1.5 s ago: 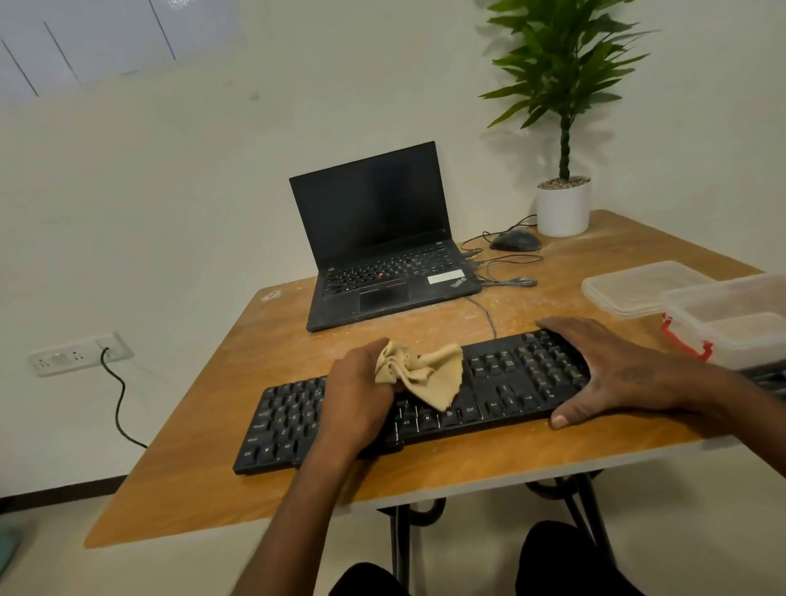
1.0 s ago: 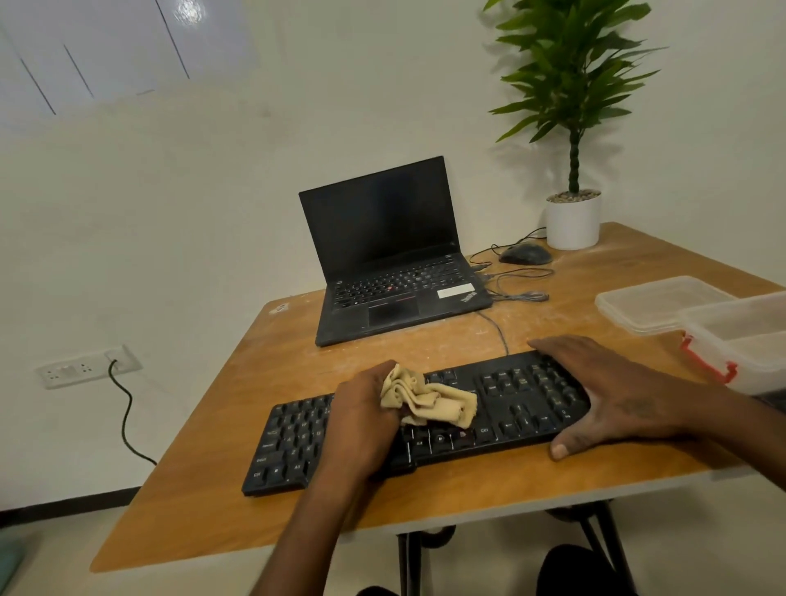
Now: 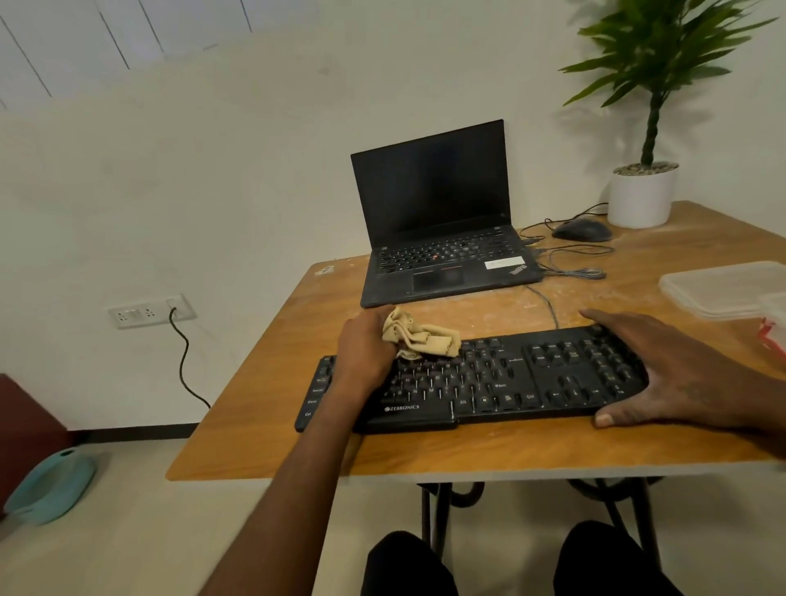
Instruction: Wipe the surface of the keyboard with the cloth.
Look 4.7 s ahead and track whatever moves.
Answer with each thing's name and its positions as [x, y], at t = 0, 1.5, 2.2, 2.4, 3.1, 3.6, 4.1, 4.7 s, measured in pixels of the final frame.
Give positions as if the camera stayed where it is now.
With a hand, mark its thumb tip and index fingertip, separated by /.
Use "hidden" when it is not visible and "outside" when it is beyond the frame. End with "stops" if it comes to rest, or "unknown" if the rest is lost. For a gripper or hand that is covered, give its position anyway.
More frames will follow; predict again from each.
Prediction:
beige cloth: [420, 337] [360, 365] [336, 351] [312, 390] [364, 336] [429, 328] [517, 324] [582, 319]
left hand: [391, 339]/[407, 335] [332, 372]/[349, 371] [314, 356]/[327, 355] [297, 407]/[306, 396] [349, 339]/[355, 339] [413, 332]/[421, 326] [509, 318]/[516, 319] [570, 323]/[573, 312]
right hand: [603, 426]/[579, 306] [596, 422]/[581, 306] [598, 420]/[581, 306] [598, 421]/[581, 306] [598, 421]/[578, 307] [602, 422]/[582, 304] [600, 422]/[582, 304] [605, 425]/[601, 283]

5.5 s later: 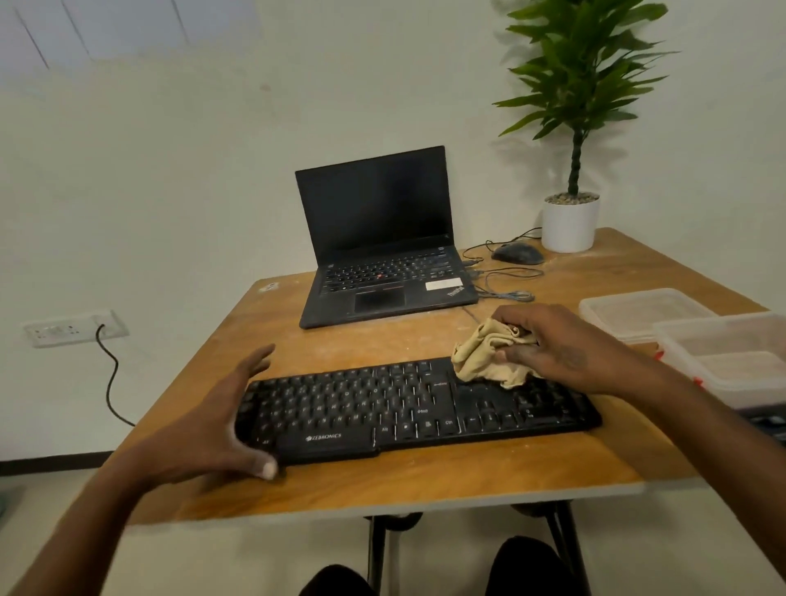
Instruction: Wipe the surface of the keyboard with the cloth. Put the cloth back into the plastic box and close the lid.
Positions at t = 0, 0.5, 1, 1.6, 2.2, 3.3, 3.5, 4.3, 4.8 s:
black keyboard: [415, 408] [398, 408] [414, 405] [410, 400] stops
beige cloth: [491, 351] [445, 398] [294, 470] [344, 382] [465, 316] outside outside outside outside
left hand: [279, 480]/[281, 346] [269, 484]/[262, 365] [272, 484]/[263, 368] [311, 387]/[317, 365] [424, 313]/[441, 325] [722, 308]/[742, 297] [724, 346]/[739, 327] [730, 330]/[711, 325] outside/[713, 400]
right hand: [492, 353]/[486, 343] [482, 398]/[437, 388] [318, 464]/[282, 441] [368, 333]/[343, 352] [466, 281]/[449, 289] outside outside/[776, 303] [771, 348]/[769, 309] outside

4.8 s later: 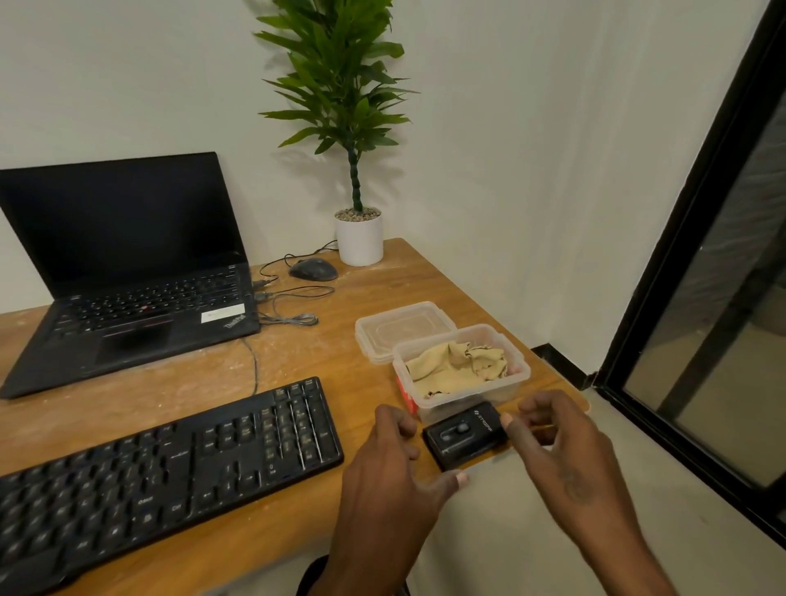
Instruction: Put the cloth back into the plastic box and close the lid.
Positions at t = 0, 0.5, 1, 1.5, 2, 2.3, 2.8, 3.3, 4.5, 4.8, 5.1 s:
clear plastic lid: [404, 329] [404, 329] [404, 329] [404, 329] [408, 323] [425, 292] [462, 361] stops
small black rectangular device: [465, 435] [479, 391] [457, 372] [457, 375] [457, 375] [457, 375] hidden hidden hidden hidden hidden
left hand: [472, 470]/[416, 425] [473, 427]/[433, 385] [447, 381]/[441, 350] [375, 325]/[363, 305] [366, 329]/[367, 323] [380, 302]/[363, 288] [404, 368]/[396, 349] [403, 363]/[399, 346] [407, 367]/[395, 354] [403, 362]/[394, 334] [411, 356]/[388, 330]
right hand: [506, 413]/[516, 407] [502, 386]/[509, 361] [471, 349]/[478, 347] [465, 305]/[466, 295] [444, 306]/[447, 304] [478, 267]/[476, 260] [521, 343]/[519, 330] [511, 335]/[506, 330] [507, 344]/[512, 326] [512, 337]/[512, 322] [517, 337]/[511, 325]

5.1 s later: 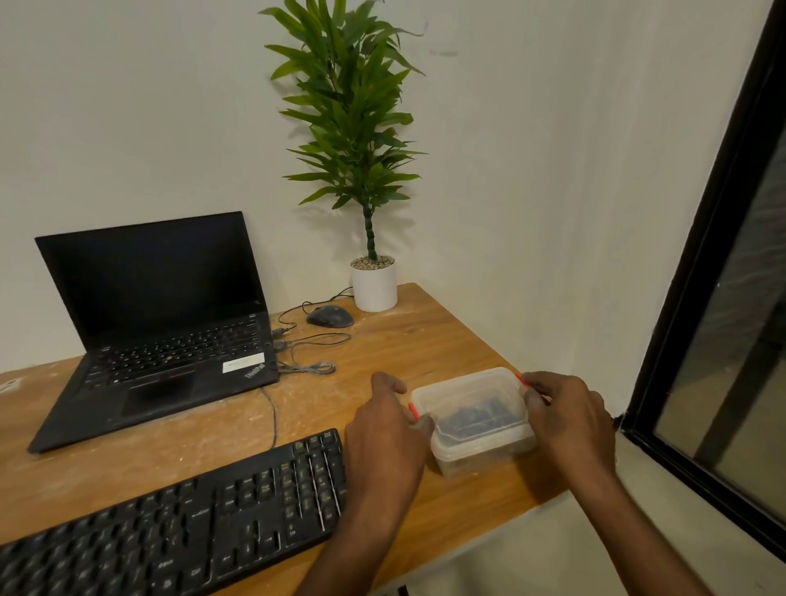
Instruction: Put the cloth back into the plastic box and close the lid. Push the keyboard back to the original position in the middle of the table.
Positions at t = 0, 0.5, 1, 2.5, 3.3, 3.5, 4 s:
black keyboard: [162, 531] [162, 531] [162, 531] [174, 443] stops
clear plastic box with red latches: [475, 426] [438, 365] [427, 353] stops
clear plastic lid: [474, 410] [436, 348] [427, 340] stops
left hand: [429, 407]/[405, 380] [423, 374]/[394, 343] [391, 366]/[362, 339] outside outside outside outside
right hand: [535, 386]/[528, 373] [485, 328]/[481, 326] [470, 322]/[484, 313] [299, 385]/[318, 408] [300, 388]/[318, 396] [296, 393]/[317, 394] [287, 396]/[318, 389]

